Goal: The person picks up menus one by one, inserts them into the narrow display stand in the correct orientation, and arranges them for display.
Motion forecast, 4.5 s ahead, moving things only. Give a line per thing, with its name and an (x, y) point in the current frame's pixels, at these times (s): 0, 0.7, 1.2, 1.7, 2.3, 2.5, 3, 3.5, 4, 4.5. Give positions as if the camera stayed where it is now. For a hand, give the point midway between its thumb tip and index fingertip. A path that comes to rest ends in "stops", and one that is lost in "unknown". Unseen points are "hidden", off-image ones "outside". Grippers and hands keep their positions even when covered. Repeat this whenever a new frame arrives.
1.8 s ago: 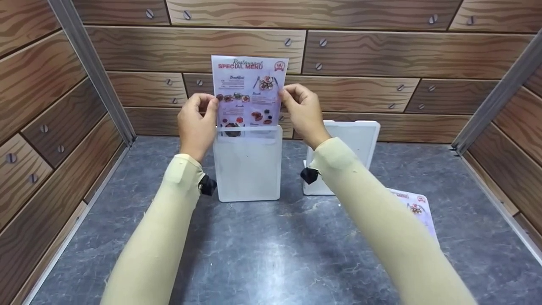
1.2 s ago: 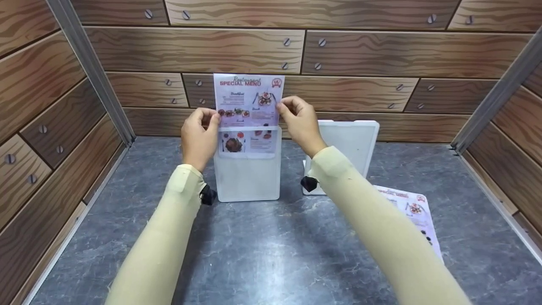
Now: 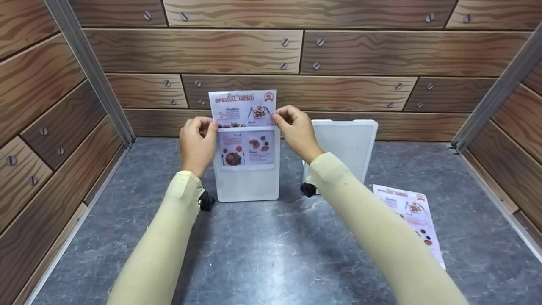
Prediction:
printed special menu sheet: (245, 130) (245, 133) (247, 142) (246, 145) (245, 149) (246, 149) (247, 155) (247, 154) (248, 159) (248, 164)

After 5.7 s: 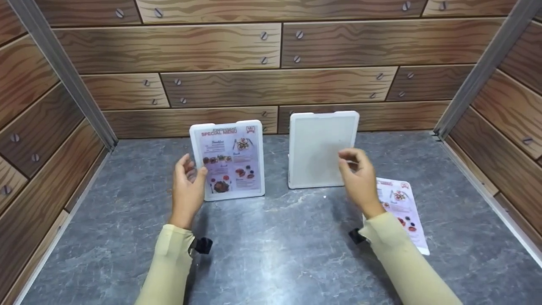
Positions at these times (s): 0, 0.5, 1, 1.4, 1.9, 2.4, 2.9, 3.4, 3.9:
left hand: (206, 165) (209, 170) (210, 171) (206, 171) (259, 173) (295, 179) (301, 182) (297, 184) (300, 202)
right hand: (346, 161) (376, 167) (370, 174) (365, 178) (359, 178) (353, 182) (352, 184) (356, 187) (401, 201)

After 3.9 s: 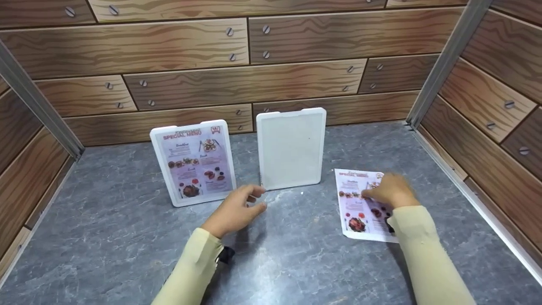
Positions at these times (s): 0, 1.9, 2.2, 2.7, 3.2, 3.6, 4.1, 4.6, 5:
printed special menu sheet: (367, 205) hidden (360, 190) (358, 180) (335, 175) (310, 186) (291, 199) (284, 204) (282, 208)
left hand: (275, 200) (276, 208) (275, 207) (274, 203) (273, 195) (272, 189) (272, 187) (271, 185) (268, 185)

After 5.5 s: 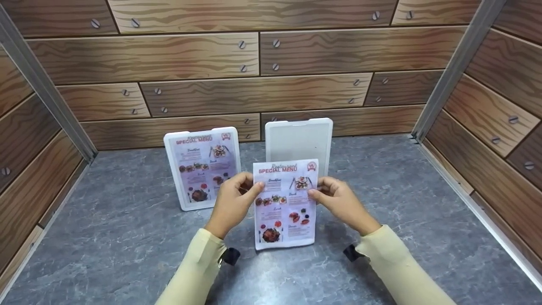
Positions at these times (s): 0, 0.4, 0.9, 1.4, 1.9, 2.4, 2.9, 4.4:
printed special menu sheet: (285, 203) (286, 203) (295, 188) (298, 186) (298, 187) (288, 205) (293, 203) (299, 182)
left hand: (270, 188) (270, 188) (278, 199) (280, 207) (280, 209) (273, 185) (276, 191) (282, 208)
right hand: (316, 194) (318, 194) (326, 182) (329, 178) (329, 180) (318, 190) (322, 186) (327, 179)

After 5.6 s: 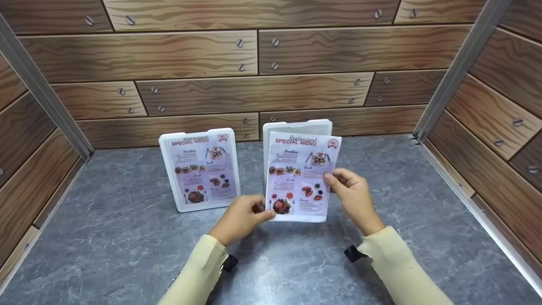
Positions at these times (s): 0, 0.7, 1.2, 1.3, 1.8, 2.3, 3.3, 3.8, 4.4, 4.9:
printed special menu sheet: (301, 178) (296, 186) (291, 181) (291, 182) (293, 178) (302, 143) (319, 78) (315, 73) stops
left hand: (280, 218) (277, 206) (271, 197) (271, 198) (272, 191) (284, 173) (289, 131) (287, 124) stops
right hand: (331, 179) (327, 181) (325, 183) (325, 183) (327, 180) (336, 144) (350, 88) (346, 78) stops

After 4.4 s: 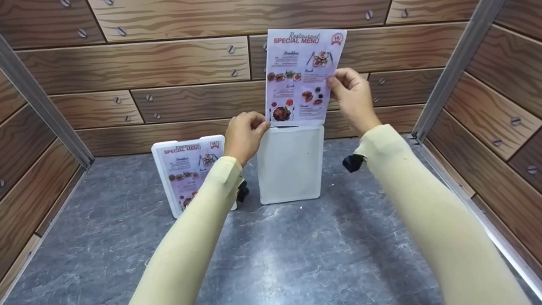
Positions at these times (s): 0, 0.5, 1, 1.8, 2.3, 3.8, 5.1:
right hand: (332, 84) (332, 83) (331, 88) (328, 93) (328, 85) (328, 90) (330, 98)

